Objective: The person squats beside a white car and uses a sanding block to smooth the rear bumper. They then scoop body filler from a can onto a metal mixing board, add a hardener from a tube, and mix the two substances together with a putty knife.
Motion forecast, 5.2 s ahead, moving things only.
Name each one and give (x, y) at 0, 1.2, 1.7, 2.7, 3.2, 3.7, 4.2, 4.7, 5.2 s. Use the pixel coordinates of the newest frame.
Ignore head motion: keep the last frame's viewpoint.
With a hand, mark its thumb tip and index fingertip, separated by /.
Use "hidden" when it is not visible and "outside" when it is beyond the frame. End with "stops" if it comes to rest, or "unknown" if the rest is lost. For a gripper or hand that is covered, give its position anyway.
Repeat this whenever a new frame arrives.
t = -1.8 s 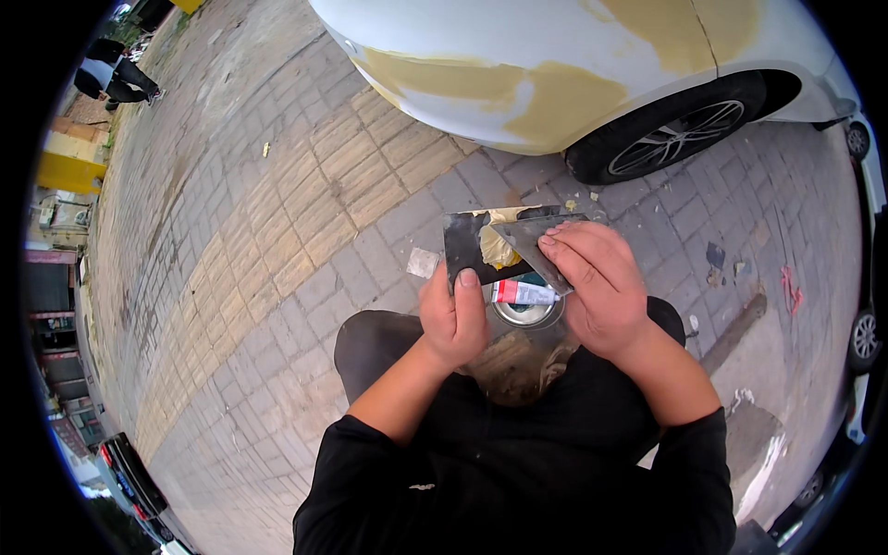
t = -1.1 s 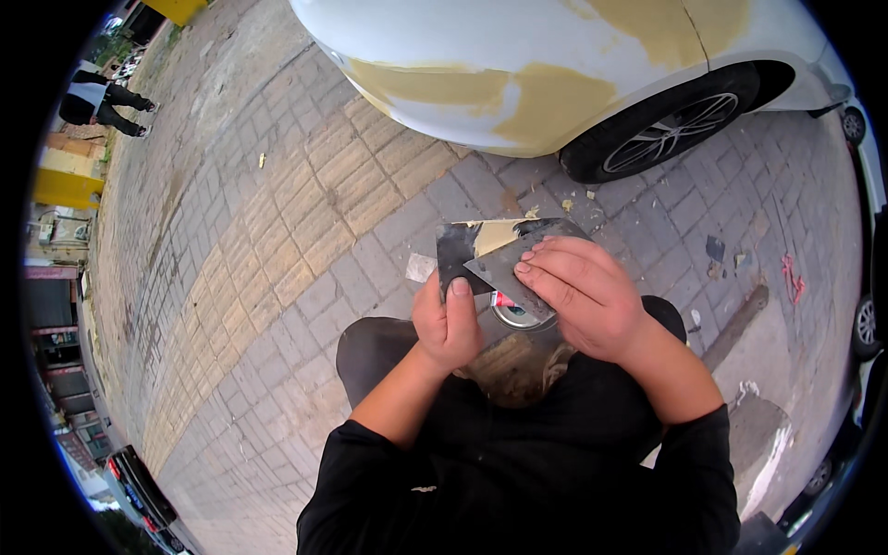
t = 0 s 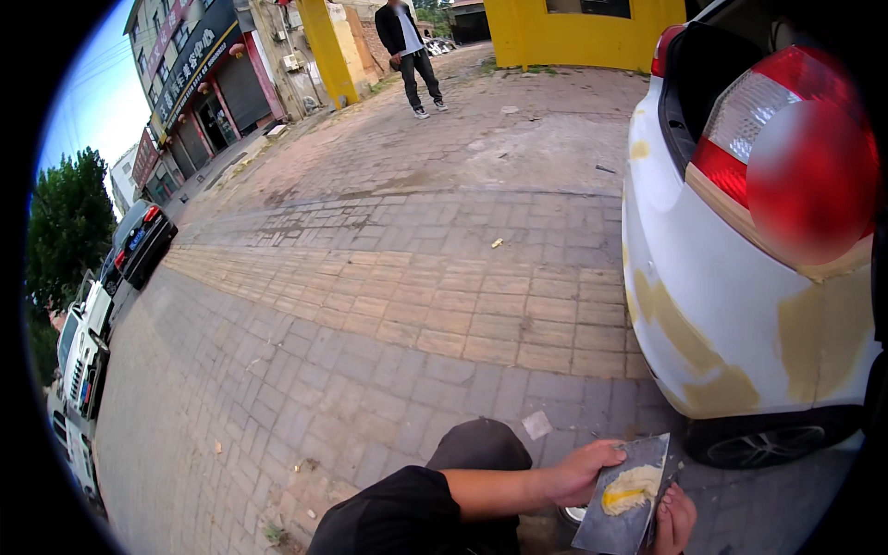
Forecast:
rectangular metal mixing board: (623, 497) (633, 463) (638, 467) (655, 487) (658, 527) (642, 538) (639, 550) (648, 465) (639, 436)
flat metal putty scraper: (669, 483) (657, 471) (723, 457) (692, 482) (687, 490) (681, 498) (694, 491) (718, 470) (666, 487)
left hand: (618, 453)/(644, 455) (626, 483)/(635, 474) (621, 451)/(632, 452) (639, 461)/(661, 456) (652, 493)/(672, 492) (638, 508)/(653, 509) (635, 526)/(651, 526) (625, 442)/(643, 441) (612, 425)/(626, 424)
right hand: (648, 516)/(653, 505) (666, 468)/(662, 457) (727, 470)/(732, 450) (672, 487)/(681, 470) (682, 484)/(671, 476) (686, 480)/(668, 474) (707, 492)/(680, 476) (736, 469)/(736, 456) (674, 480)/(677, 469)

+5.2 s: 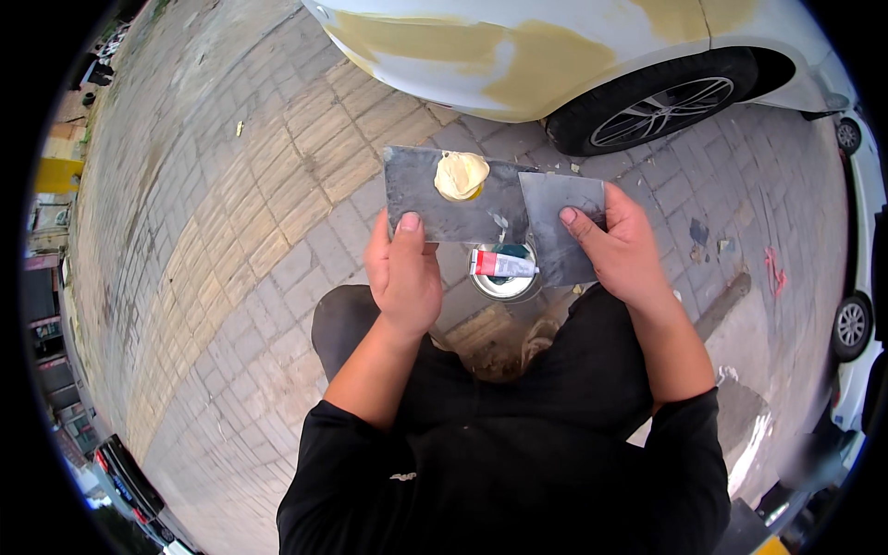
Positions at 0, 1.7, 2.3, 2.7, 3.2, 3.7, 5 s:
rectangular metal mixing board: (458, 197) (467, 196) (466, 195) (468, 199) (470, 205) (471, 203) (471, 251)
flat metal putty scraper: (563, 228) (506, 231) (510, 225) (505, 230) (508, 232) (509, 225) (526, 309)
left hand: (405, 213)/(425, 196) (431, 219)/(450, 204) (433, 219)/(451, 203) (437, 223)/(454, 217) (446, 231)/(461, 226) (444, 230)/(458, 218) (409, 249)/(451, 220)
right hand: (566, 214)/(559, 196) (523, 259)/(507, 222) (529, 254)/(511, 214) (526, 258)/(509, 219) (531, 259)/(519, 219) (533, 250)/(519, 209) (537, 333)/(514, 334)

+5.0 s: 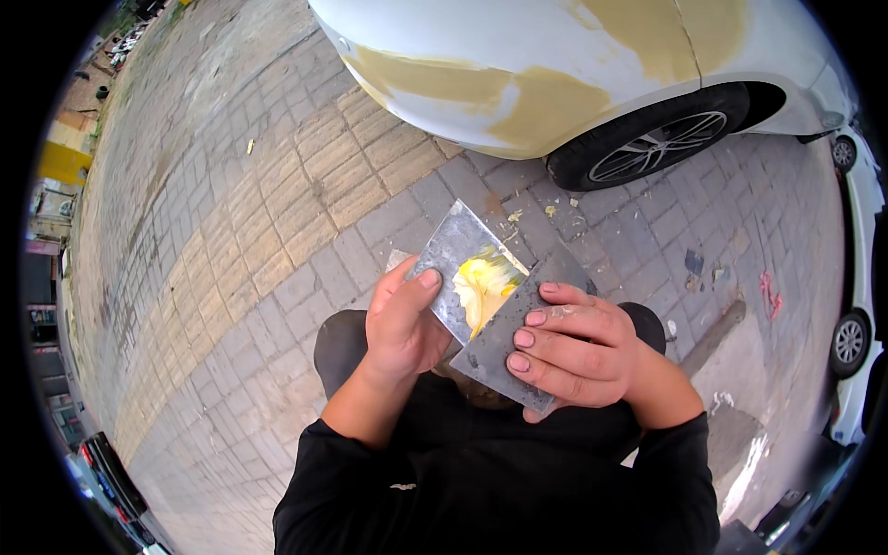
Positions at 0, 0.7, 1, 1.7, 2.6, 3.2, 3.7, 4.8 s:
rectangular metal mixing board: (476, 280) (475, 290) (465, 262) (516, 263) (525, 319) (475, 261) (474, 244) (461, 245)
flat metal putty scraper: (524, 333) (574, 268) (563, 251) (549, 251) (600, 337) (577, 206) (534, 259) (512, 263)
left hand: (420, 276)/(459, 251) (388, 266)/(438, 234) (425, 296)/(431, 255) (517, 304)/(519, 278) (480, 297)/(506, 260) (414, 255)/(433, 223) (443, 267)/(453, 241) (438, 268)/(443, 244)
right hand: (534, 355)/(513, 355) (571, 277)/(571, 258) (580, 254)/(570, 222) (556, 248)/(545, 231) (518, 333)/(507, 294) (608, 211)/(586, 191) (556, 283)/(539, 252) (531, 292)/(514, 258)

